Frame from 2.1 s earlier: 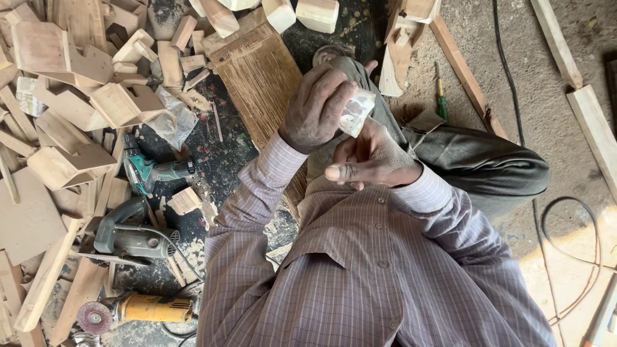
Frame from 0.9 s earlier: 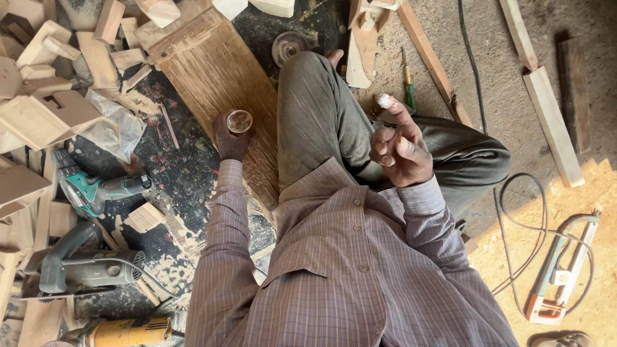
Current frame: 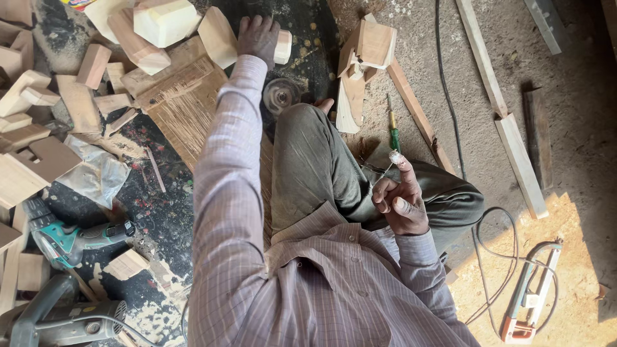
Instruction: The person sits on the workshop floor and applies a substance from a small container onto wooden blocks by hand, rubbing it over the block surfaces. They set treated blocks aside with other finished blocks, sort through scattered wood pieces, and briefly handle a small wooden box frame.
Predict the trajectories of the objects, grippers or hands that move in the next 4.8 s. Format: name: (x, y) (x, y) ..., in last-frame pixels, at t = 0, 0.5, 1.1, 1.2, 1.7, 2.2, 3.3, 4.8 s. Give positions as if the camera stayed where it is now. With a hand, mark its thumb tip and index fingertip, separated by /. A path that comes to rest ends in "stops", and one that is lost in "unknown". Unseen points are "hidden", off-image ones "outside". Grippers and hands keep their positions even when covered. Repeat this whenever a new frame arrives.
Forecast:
pale chamfered wooden block: (278, 46) (298, 154) (300, 194) (301, 196) (311, 209) (302, 210) (152, 235) (125, 235)
left hand: (275, 55)/(278, 16) (273, 128)/(294, 89) (279, 149)/(293, 109) (278, 150)/(294, 110) (279, 155)/(307, 122) (269, 159)/(303, 128) (143, 192)/(168, 158) (134, 220)/(149, 187)
right hand: (397, 203)/(394, 156) (321, 208)/(329, 141) (320, 194)/(322, 164) (323, 202)/(325, 170) (323, 223)/(329, 158) (331, 236)/(323, 171) (278, 192)/(274, 155) (258, 166)/(261, 150)

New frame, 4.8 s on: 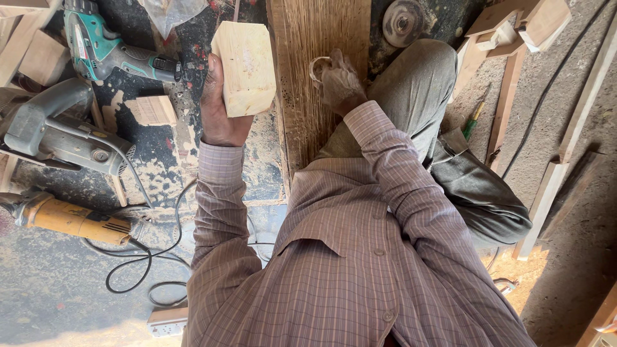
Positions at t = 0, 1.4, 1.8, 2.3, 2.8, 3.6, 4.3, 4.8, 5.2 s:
pale chamfered wooden block: (245, 68) (278, 77) (312, 82) (329, 93) (344, 101) (351, 99) (353, 99) (362, 99) (418, 80)
left hand: (207, 64)/(232, 36) (243, 66)/(273, 46) (279, 68)/(311, 55) (298, 76)/(326, 66) (316, 80)/(346, 71) (330, 76)/(352, 70) (330, 77)/(353, 73) (340, 75)/(362, 73) (411, 87)/(421, 51)
right hand: (318, 85)/(330, 69) (347, 118)/(346, 79) (334, 141)/(336, 95) (340, 171)/(332, 118) (354, 166)/(364, 101) (380, 109)/(391, 74) (373, 122)/(391, 86) (386, 118)/(418, 89) (428, 129)/(488, 115)

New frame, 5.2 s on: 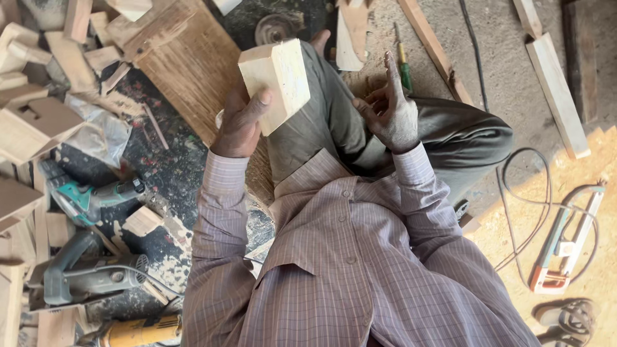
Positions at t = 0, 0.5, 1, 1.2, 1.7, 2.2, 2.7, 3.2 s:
pale chamfered wooden block: (277, 83) (351, 53) (339, 60) (338, 63) (341, 50) (337, 47) (352, 28) (356, 20)
left hand: (269, 94)/(273, 58) (352, 37)/(364, 29) (326, 49)/(353, 50) (324, 53)/(352, 55) (320, 43)/(342, 24) outside/(328, 5) outside (363, 20)/outside
right hand: (354, 103)/(394, 56) (380, 103)/(413, 83) (376, 102)/(408, 81) (376, 102)/(407, 82) (381, 93)/(408, 77) (352, 27)/(371, 7) (368, 18)/(393, 2) (376, 22)/(388, 17)

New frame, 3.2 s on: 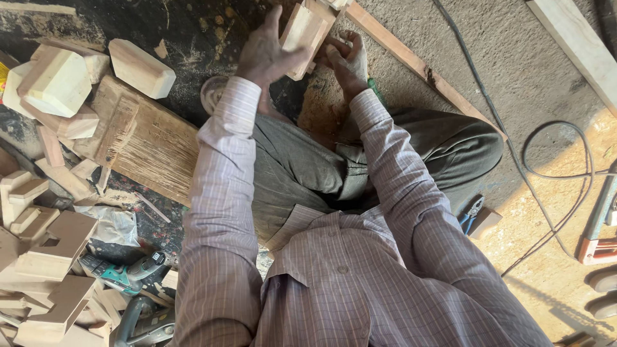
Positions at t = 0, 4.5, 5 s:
pale chamfered wooden block: (305, 39) (320, 53) (333, 51)
small wooden box frame with flat base: (330, 8) hidden outside
left hand: (310, 42)/outside (291, 79)/(287, 72) (318, 82)/(323, 73)

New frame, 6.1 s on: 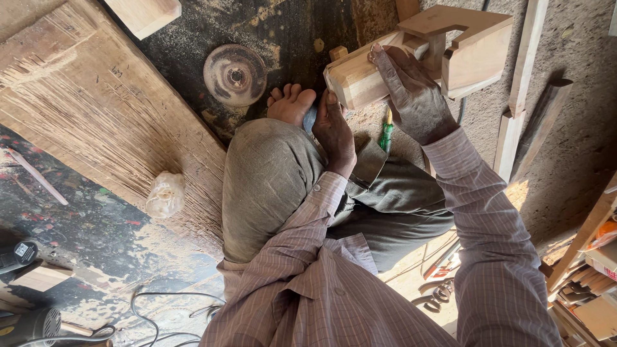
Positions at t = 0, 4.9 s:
pale chamfered wooden block: (360, 79) outside
small wooden box frame with flat base: (455, 50) outside
left hand: (332, 98)/(335, 86) (372, 100)/(366, 84)
right hand: (389, 86)/(375, 49) (563, 11)/outside

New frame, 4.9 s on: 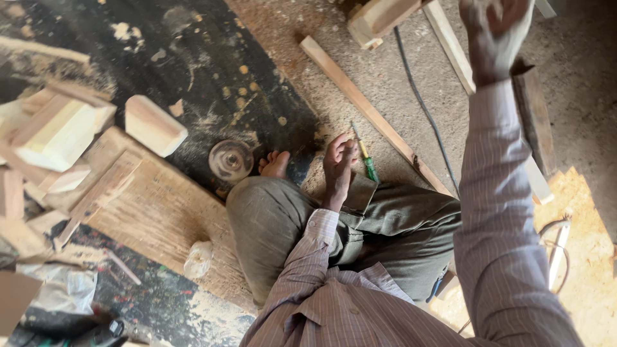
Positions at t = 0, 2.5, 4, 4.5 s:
right hand: (458, 29)/outside (391, 152)/(412, 125) (385, 189)/(401, 167) (380, 191)/(398, 168)

